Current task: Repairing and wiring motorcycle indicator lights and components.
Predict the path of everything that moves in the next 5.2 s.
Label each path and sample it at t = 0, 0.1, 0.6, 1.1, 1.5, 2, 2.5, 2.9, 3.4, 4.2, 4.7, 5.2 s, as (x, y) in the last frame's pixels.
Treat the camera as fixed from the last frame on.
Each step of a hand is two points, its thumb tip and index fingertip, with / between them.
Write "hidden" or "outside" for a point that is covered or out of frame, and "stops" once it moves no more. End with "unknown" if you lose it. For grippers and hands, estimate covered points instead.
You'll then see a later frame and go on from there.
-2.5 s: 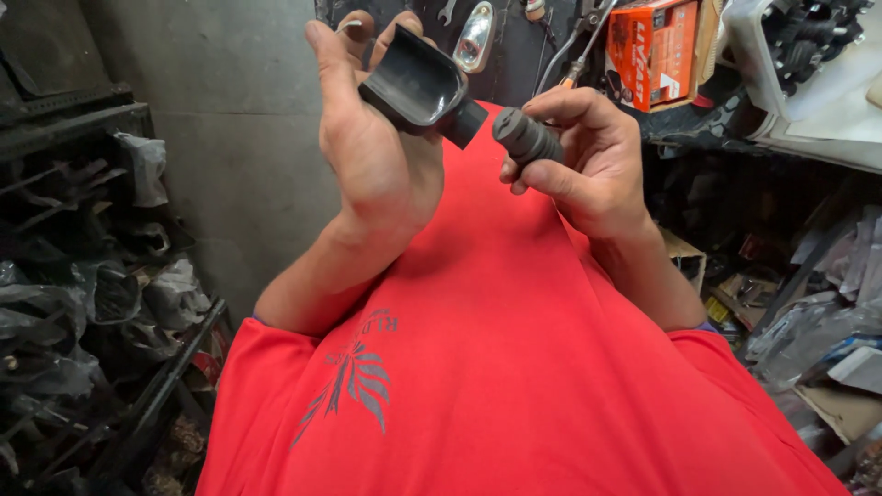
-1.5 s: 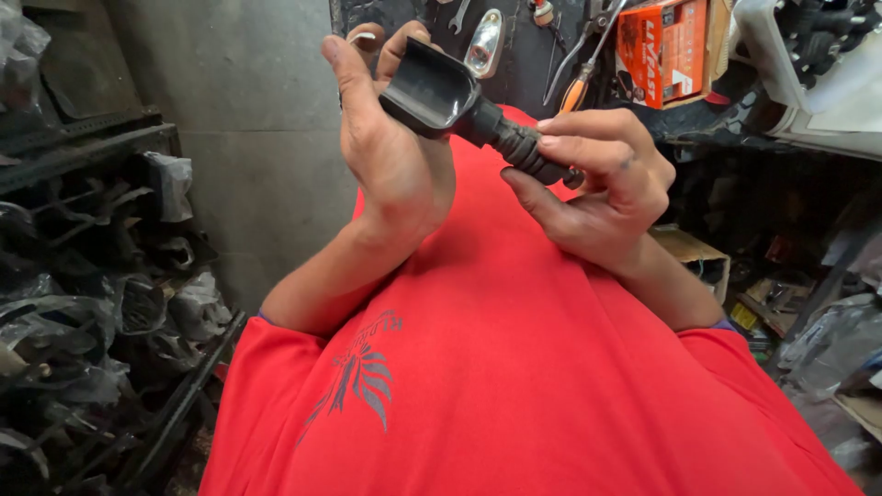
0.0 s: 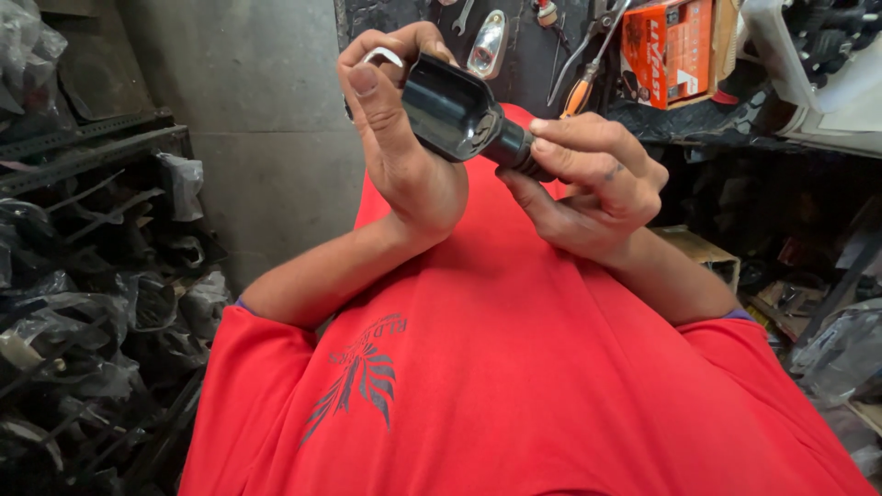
black plastic indicator housing shell: (452, 110) (448, 112) (489, 226) (477, 279) (556, 280) (612, 285) (607, 289) (611, 284) (621, 281) (525, 163) (563, 24) (509, 24)
ribbed black rubber stalk: (535, 154) (539, 155) (535, 184) (530, 213) (532, 210) (543, 205) (535, 190) (533, 188) (526, 193) (534, 149) (526, 65) (494, 37)
small curved metal clip: (383, 55) (375, 56) (454, 239) (407, 111) hidden hidden hidden hidden hidden hidden (388, 74) (387, 60)
left hand: (355, 78)/(406, 56) (354, 92)/(400, 60) (485, 286)/(453, 190) (362, 115)/(419, 117) (413, 107)/(453, 120) (441, 74)/(480, 99) (438, 76)/(478, 98) (460, 79)/(486, 103) (456, 78)/(481, 108) (292, 50)/(350, 59) (365, 60)/(383, 60) (383, 67)/(394, 64)
right hand: (499, 165)/(538, 148) (498, 166)/(544, 143) (497, 179)/(509, 138) (520, 250)/(536, 185) (537, 256)/(541, 201) (537, 223)/(548, 191) (580, 234)/(555, 183) (559, 183)/(555, 164) (554, 184)/(548, 174) (552, 142)/(555, 97) (530, 46)/(525, 45) (506, 70)/(510, 64)

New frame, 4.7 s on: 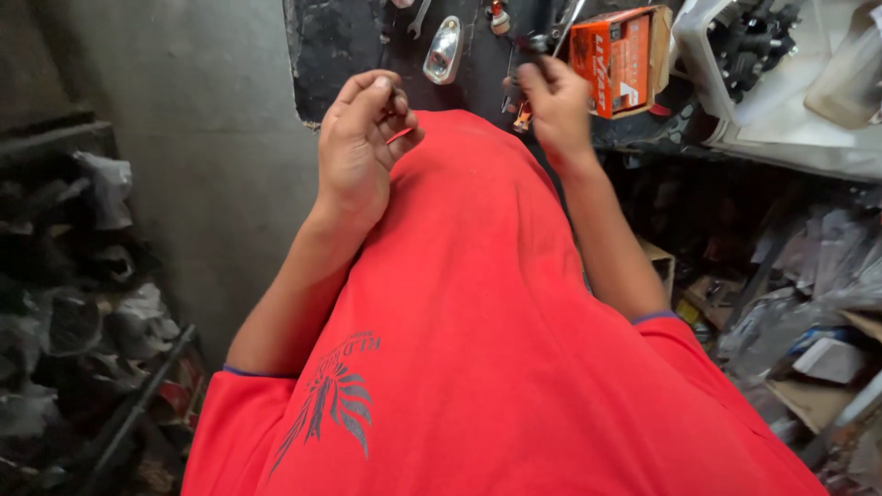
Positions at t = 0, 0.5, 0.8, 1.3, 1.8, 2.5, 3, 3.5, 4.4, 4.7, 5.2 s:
black plastic indicator housing shell: (533, 41) (477, 37) stops
ribbed black rubber stalk: (517, 85) (481, 54) stops
small curved metal clip: (395, 94) (383, 76) (415, 94) hidden hidden hidden hidden hidden hidden hidden hidden
black indicator with yellowed lens and wires: hidden hidden hidden hidden hidden hidden hidden hidden (559, 55) (528, 82) (512, 84)
left hand: (374, 80)/(390, 80) (380, 83)/(389, 79) (411, 91)/(408, 82) (414, 96)/(402, 70) (394, 90)/(379, 72) (654, 38)/(641, 11) outside outside (549, 108)/(568, 32) (516, 135)/(548, 53) (477, 138)/(522, 93)
right hand: (523, 67)/(516, 66) (488, 86)/(491, 80) (454, 97)/(447, 88) (471, 82)/(469, 73) (496, 117)/(499, 109) outside unknown

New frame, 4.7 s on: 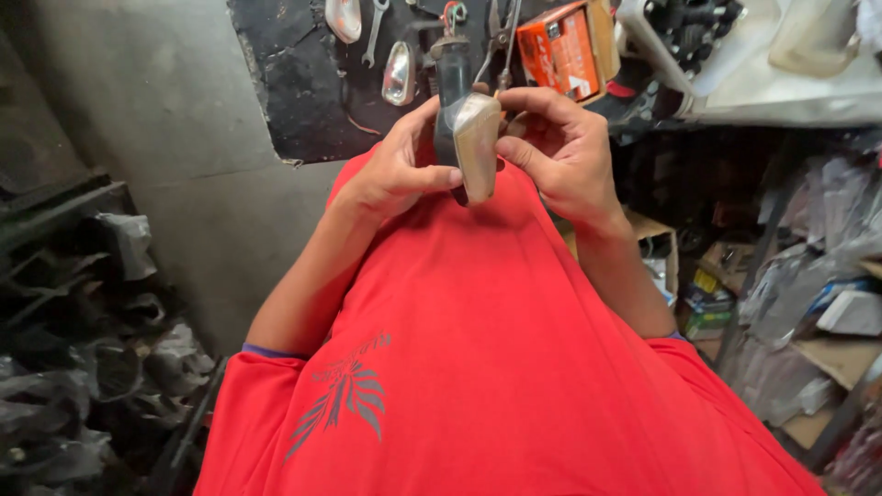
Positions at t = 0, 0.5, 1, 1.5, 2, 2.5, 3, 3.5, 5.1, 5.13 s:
black indicator with yellowed lens and wires: (464, 127) (456, 127) (457, 134) (447, 113) (451, 119) (447, 122) (464, 181) (464, 178) (317, 111) (317, 109)
long orange-handled screwdriver: (509, 52) (509, 52) (509, 52) (509, 52) (509, 52) (509, 52) (509, 52) (509, 52) (527, 112) (526, 88)
left hand: (459, 180)/(482, 94) (435, 181)/(473, 130) (461, 167)/(467, 112) (464, 152)/(462, 104) (467, 159)/(463, 95) (457, 159)/(442, 113) (459, 219)/(454, 178) (466, 214)/(456, 173) (339, 104)/(330, 89) (339, 105)/(331, 90)
right hand: (497, 144)/(500, 102) (488, 178)/(498, 143) (471, 170)/(452, 116) (453, 158)/(456, 95) (457, 162)/(450, 101) (524, 105)/(520, 97) (488, 132)/(479, 151) (493, 115)/(477, 145) (525, 116)/(520, 93) (519, 107)/(515, 87)

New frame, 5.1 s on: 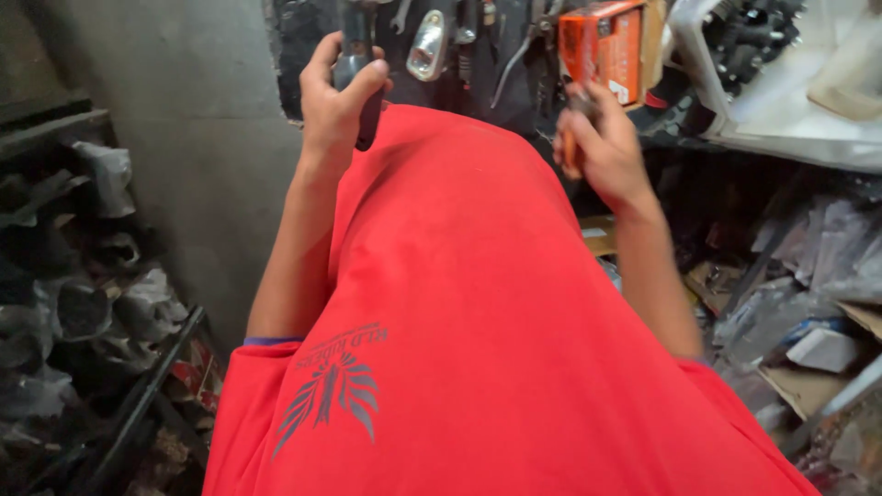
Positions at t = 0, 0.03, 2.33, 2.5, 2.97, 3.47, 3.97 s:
black indicator with yellowed lens and wires: (357, 69) (358, 68) (353, 32) (352, 36) (351, 40) (358, 22) (386, 20)
long orange-handled screwdriver: (572, 110) (575, 84) outside stops
left hand: (384, 67)/(375, 47) (384, 68)/(376, 48) (385, 30)/(358, 15) (381, 32)/(358, 22) (383, 37)/(360, 30) (390, 22)/(360, 11) (421, 28)/outside

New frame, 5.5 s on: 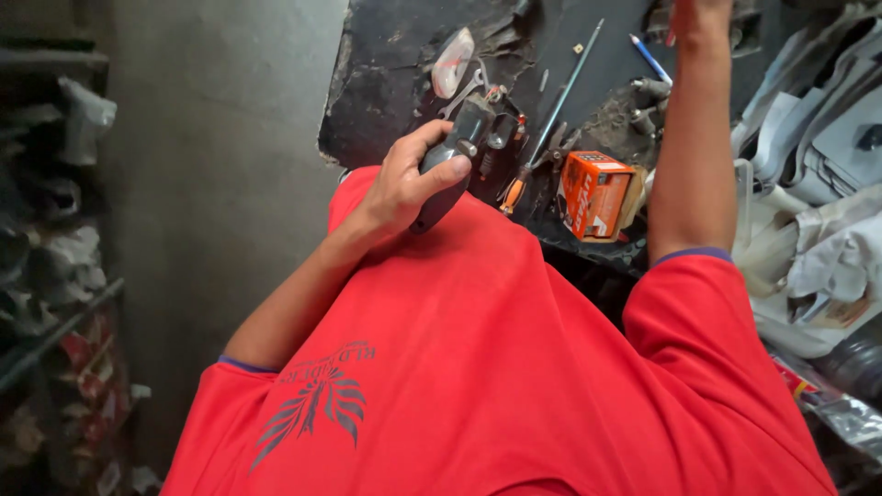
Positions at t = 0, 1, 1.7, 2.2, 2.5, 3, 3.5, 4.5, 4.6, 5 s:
black indicator with yellowed lens and wires: (453, 154) (464, 172) (465, 164) (430, 149) (391, 155) (393, 164) (391, 161) (400, 157) (399, 166) (371, 147)
T-handle wrench with yellow sleeve: hidden (719, 180) (655, 258) (553, 234) (491, 252) (480, 252) (477, 239) (465, 248) (457, 259) (425, 243)
small steel screwdriver bit: (469, 149) (471, 184) (465, 183) (432, 161) (395, 164) (400, 171) (394, 165) (394, 170) (390, 182) (353, 166)
left hand: (463, 166)/(466, 152) (478, 185)/(473, 171) (479, 181)/(458, 152) (451, 177)/(427, 131) (409, 181)/(389, 138) (404, 188)/(391, 147) (402, 183)/(386, 143) (399, 195)/(388, 156) (395, 200)/(387, 160) (361, 181)/(362, 162)

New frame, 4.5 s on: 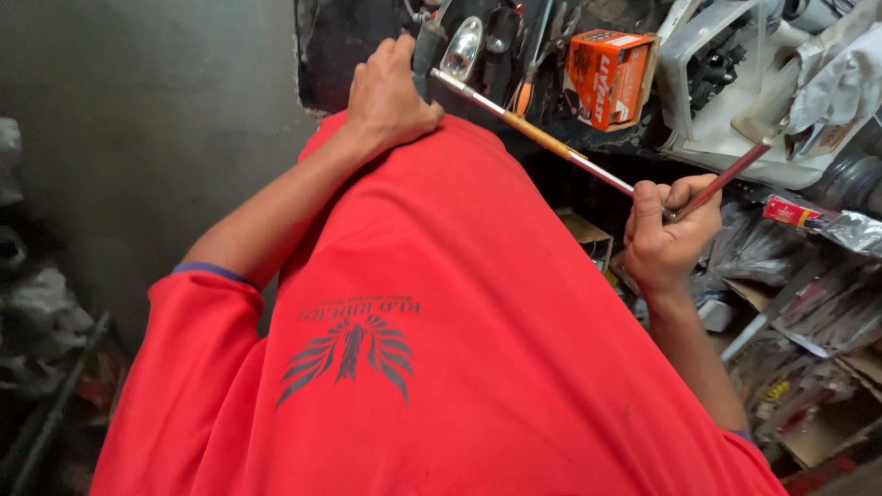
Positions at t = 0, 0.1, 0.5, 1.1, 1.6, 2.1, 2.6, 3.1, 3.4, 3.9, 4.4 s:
black indicator with yellowed lens and wires: (425, 62) (426, 73) (392, 57) (416, 44) (413, 66) (399, 35) (393, 13) (409, 38) (388, 94) (362, 51) (410, 17)
T-handle wrench with yellow sleeve: (540, 136) (534, 151) (521, 136) (581, 90) (568, 126) (545, 117) (573, 91) (596, 93) (593, 164) (559, 108) (649, 68)
small steel screwdriver bit: (437, 73) (437, 88) (420, 68) (448, 56) (439, 75) (429, 52) (453, 44) (469, 61) (523, 136) (471, 72) (513, 48)
left hand: (435, 107)/(410, 65) (432, 114)/(410, 70) (395, 101)/(384, 81) (432, 77)/(409, 31) (430, 87)/(415, 43) (411, 78)/(389, 39) (408, 61)/(383, 26) (436, 66)/(405, 36) (402, 107)/(385, 80) (369, 90)/(358, 78) (436, 62)/(401, 41)
right hand: (641, 190)/(671, 210) (628, 199)/(658, 222) (623, 216)/(593, 199) (724, 163)/(713, 147) (690, 168)/(647, 183) (635, 176)/(656, 172) (663, 155)/(720, 83) (752, 121)/(794, 67) (687, 171)/(726, 162) (637, 166)/(654, 108) (796, 101)/(855, 35)

